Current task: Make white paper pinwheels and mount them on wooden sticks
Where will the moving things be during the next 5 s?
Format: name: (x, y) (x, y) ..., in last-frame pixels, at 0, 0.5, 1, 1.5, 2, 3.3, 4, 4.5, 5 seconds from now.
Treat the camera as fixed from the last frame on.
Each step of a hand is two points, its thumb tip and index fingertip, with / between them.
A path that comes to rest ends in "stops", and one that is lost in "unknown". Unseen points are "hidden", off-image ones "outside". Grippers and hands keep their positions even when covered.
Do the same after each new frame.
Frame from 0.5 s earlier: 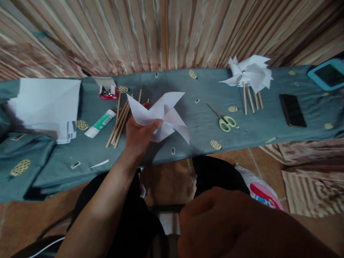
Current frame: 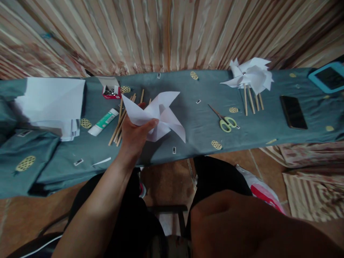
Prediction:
white paper pinwheel: (157, 118) (121, 113) (95, 107) (54, 101) (12, 99) (25, 102) (29, 100) (85, 106) (141, 109)
left hand: (158, 119)/(147, 108) (122, 115)/(109, 105) (96, 108)/(83, 102) (61, 104)/(46, 99) (25, 105)/(2, 99) (37, 106)/(19, 99) (41, 105)/(18, 98) (84, 107)/(72, 97) (142, 109)/(132, 102)

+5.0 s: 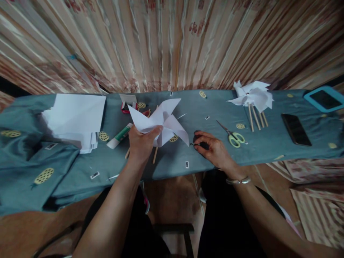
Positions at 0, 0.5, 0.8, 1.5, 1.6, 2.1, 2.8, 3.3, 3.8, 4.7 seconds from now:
white paper pinwheel: (162, 125) (169, 124) (175, 126) (191, 132) (191, 133) (191, 134) (190, 136) (189, 138) stops
metal thumbtack: (191, 144) (192, 147) (213, 132) (194, 138) (194, 138) (195, 139) (194, 141) stops
left hand: (163, 125)/(153, 118) (169, 126)/(157, 115) (175, 127)/(164, 117) (193, 135)/(184, 120) (193, 136)/(185, 121) (194, 138)/(187, 123) (196, 140)/(188, 124) (195, 142)/(189, 125) (192, 142)/(186, 126) (194, 144)/(185, 128)
right hand: (196, 146)/(194, 146) (192, 146)/(187, 148) (214, 135)/(212, 134) (197, 140)/(195, 142) (197, 140)/(196, 141) (197, 141)/(197, 142) (197, 143)/(196, 143) (195, 144)/(195, 144) stops

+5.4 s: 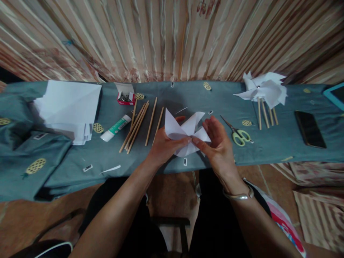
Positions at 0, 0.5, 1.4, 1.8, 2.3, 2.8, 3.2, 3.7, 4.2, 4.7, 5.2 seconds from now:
left hand: (193, 139)/(182, 120) (194, 141)/(184, 121) (194, 142)/(184, 123) (193, 140)/(187, 127) (191, 140)/(187, 139) (192, 139)/(187, 138) (192, 139)/(186, 139) (193, 140)/(187, 138) (191, 140)/(186, 138) (191, 139)/(186, 138) (190, 139)/(189, 137)
right hand: (192, 140)/(208, 118) (192, 141)/(204, 119) (194, 141)/(207, 117) (194, 140)/(204, 119) (192, 140)/(201, 124) (192, 140)/(201, 124) (193, 139)/(200, 125) (193, 140)/(202, 130) (193, 139)/(201, 132) (191, 141)/(200, 133) (191, 140)/(199, 134)

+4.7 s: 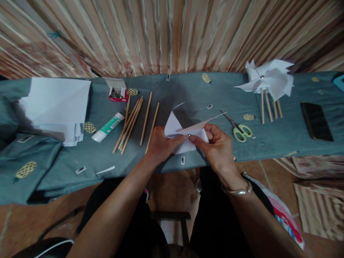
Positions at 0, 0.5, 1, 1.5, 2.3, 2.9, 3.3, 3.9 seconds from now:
white paper pinwheel: (188, 134) (188, 135) (188, 133) (188, 134) (191, 137) (191, 143) (192, 144) (204, 155)
wooden stick: (152, 128) (152, 128) (152, 128) (152, 128) (152, 128) (151, 132) (154, 124) (168, 144)
left hand: (187, 137)/(183, 136) (186, 137)/(186, 135) (188, 137)/(183, 138) (188, 139)/(184, 138) (194, 145)/(187, 132) (155, 119)/(156, 107) (158, 120)/(162, 110) (181, 143)/(183, 140)
right hand: (187, 139)/(197, 130) (188, 139)/(196, 131) (189, 137)/(195, 130) (188, 138)/(194, 131) (194, 138)/(199, 132) (197, 144)/(202, 136) (198, 146)/(202, 139) (215, 155)/(214, 148)

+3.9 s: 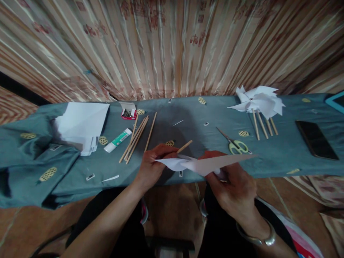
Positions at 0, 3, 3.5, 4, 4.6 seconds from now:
white paper pinwheel: (196, 165) (203, 177) (202, 178) (202, 180) (194, 166)
wooden stick: (167, 156) (172, 171) (168, 174) (168, 174) (162, 173)
left hand: (177, 155)/(180, 153) (184, 175)/(195, 165) (183, 177)/(190, 168) (183, 178)/(190, 170) (177, 170)/(189, 165)

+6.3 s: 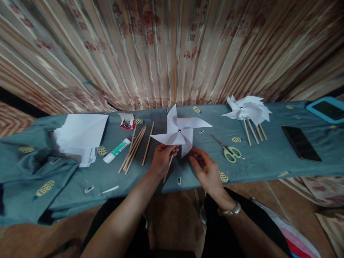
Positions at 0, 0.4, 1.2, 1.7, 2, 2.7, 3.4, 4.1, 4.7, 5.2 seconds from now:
white paper pinwheel: (180, 131) (179, 130) (182, 125) (185, 125) (183, 125) (191, 130) (191, 131) (193, 134) (188, 129) (193, 132)
wooden stick: (170, 160) (173, 159) (176, 154) (179, 155) (178, 156) (183, 160) (183, 161) (184, 165) (181, 161) (183, 162)
metal thumbtack: (180, 131) (179, 130) (182, 125) (185, 125) (183, 125) (191, 130) (191, 131) (193, 133) (188, 129) (192, 131)
left hand: (180, 144)/(178, 145) (180, 142)/(178, 143) (181, 144)/(179, 143) (184, 153)/(179, 149) (183, 154)/(178, 150) (188, 159)/(184, 154) (188, 160)/(184, 154) (189, 162)/(186, 156) (186, 159)/(182, 154) (188, 160)/(184, 156)
right hand: (191, 157)/(190, 151) (174, 169)/(174, 165) (172, 166)/(174, 162) (175, 167)/(178, 165) (206, 145)/(206, 149) (204, 147)/(201, 145) (208, 145)/(201, 148) (203, 148)/(200, 150) (202, 154)/(196, 161) (215, 145)/(216, 142)

